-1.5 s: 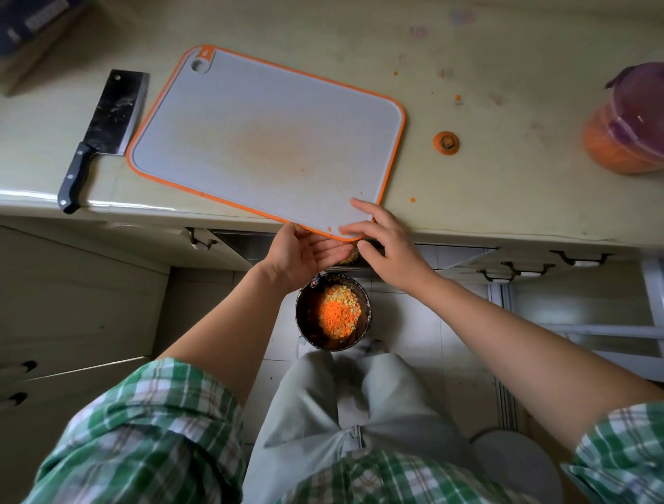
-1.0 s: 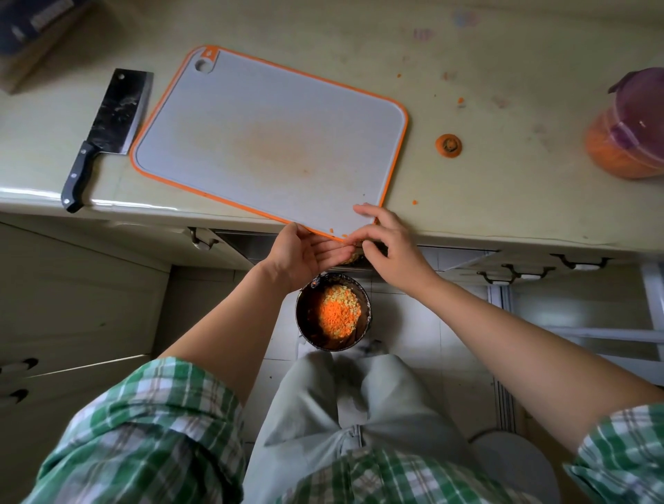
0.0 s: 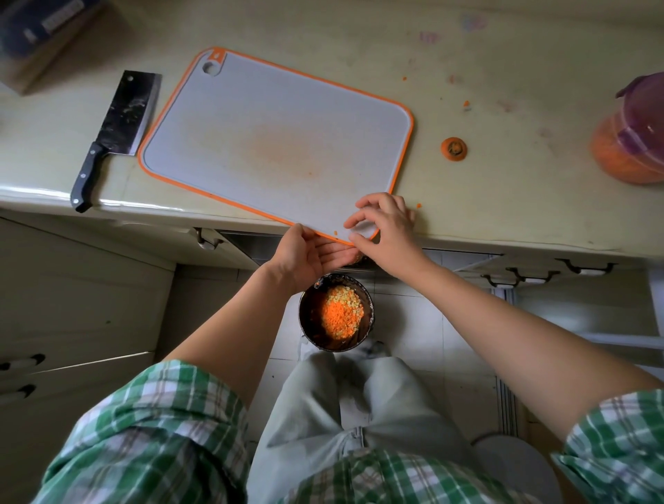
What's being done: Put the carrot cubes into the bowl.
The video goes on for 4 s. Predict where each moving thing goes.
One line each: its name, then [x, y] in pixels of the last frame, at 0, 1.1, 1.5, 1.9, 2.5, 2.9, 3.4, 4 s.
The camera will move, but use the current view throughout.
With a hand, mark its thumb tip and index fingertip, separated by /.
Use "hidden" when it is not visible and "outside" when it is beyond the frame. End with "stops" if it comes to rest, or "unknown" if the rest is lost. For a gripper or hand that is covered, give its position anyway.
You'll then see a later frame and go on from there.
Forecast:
grey cutting board with orange rim: [278, 146] [278, 146] [278, 146] [278, 146] [278, 146] [278, 146] [278, 128] [255, 113]
left hand: [320, 237]/[348, 242] [324, 240]/[353, 245] [328, 240]/[357, 243] [325, 259]/[349, 263] [342, 274]/[351, 272] [360, 249]/[367, 261] [357, 225]/[367, 230] [319, 189]/[330, 200]
right hand: [349, 235]/[346, 229] [377, 223]/[359, 209] [376, 249]/[354, 235] [380, 257]/[367, 254] [367, 278]/[362, 273] [372, 248]/[367, 255] [405, 202]/[397, 186] [358, 156]/[357, 165]

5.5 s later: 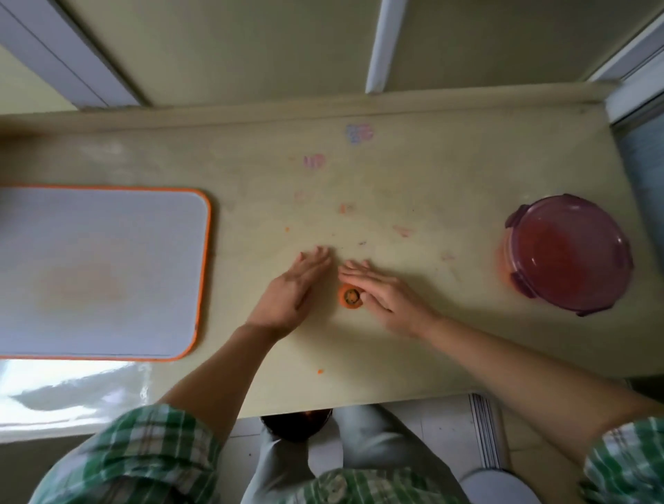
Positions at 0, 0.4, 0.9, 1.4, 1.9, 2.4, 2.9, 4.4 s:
round carrot end piece: [351, 297] [351, 297] [351, 297] [339, 302] [331, 341] [317, 367] [312, 377] [312, 385]
left hand: [310, 286]/[327, 258] [292, 244]/[302, 217] [289, 252]/[290, 223] [300, 336]/[321, 302] [278, 342]/[295, 308] [258, 382]/[278, 349] [260, 377]/[271, 345] [289, 432]/[320, 402]
right hand: [363, 289]/[343, 270] [342, 248]/[332, 225] [354, 249]/[346, 223] [342, 317]/[335, 286] [334, 318]/[336, 283] [314, 364]/[316, 324] [310, 397]/[304, 357] [317, 396]/[304, 375]

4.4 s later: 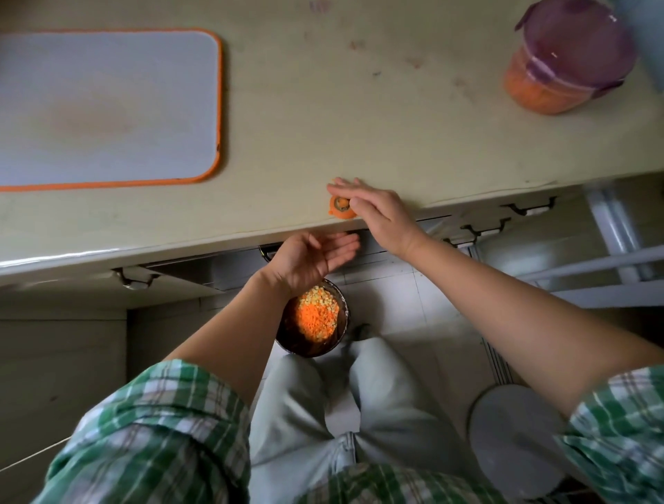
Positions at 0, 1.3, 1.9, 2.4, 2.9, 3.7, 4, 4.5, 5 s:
grey cutting board with orange rim: [91, 109] [91, 109] [91, 109] [91, 109] [91, 109] [85, 109] [92, 109] [187, 129] [269, 134]
round carrot end piece: [342, 206] [331, 239] [301, 290] hidden hidden hidden hidden hidden hidden
left hand: [324, 253]/[348, 240] [318, 247]/[342, 242] [293, 287]/[308, 286] [297, 293]/[299, 299] [289, 268]/[295, 272] [143, 208]/[141, 179] [142, 201]/[146, 178] [274, 181]/[277, 181] [375, 175]/[373, 157]
right hand: [350, 203]/[333, 195] [342, 220]/[322, 216] [334, 257]/[317, 258] [326, 273]/[313, 270] [322, 252]/[306, 252] [200, 190]/[193, 175] [192, 178]/[195, 168] [333, 201]/[326, 179] [417, 141]/[416, 129]

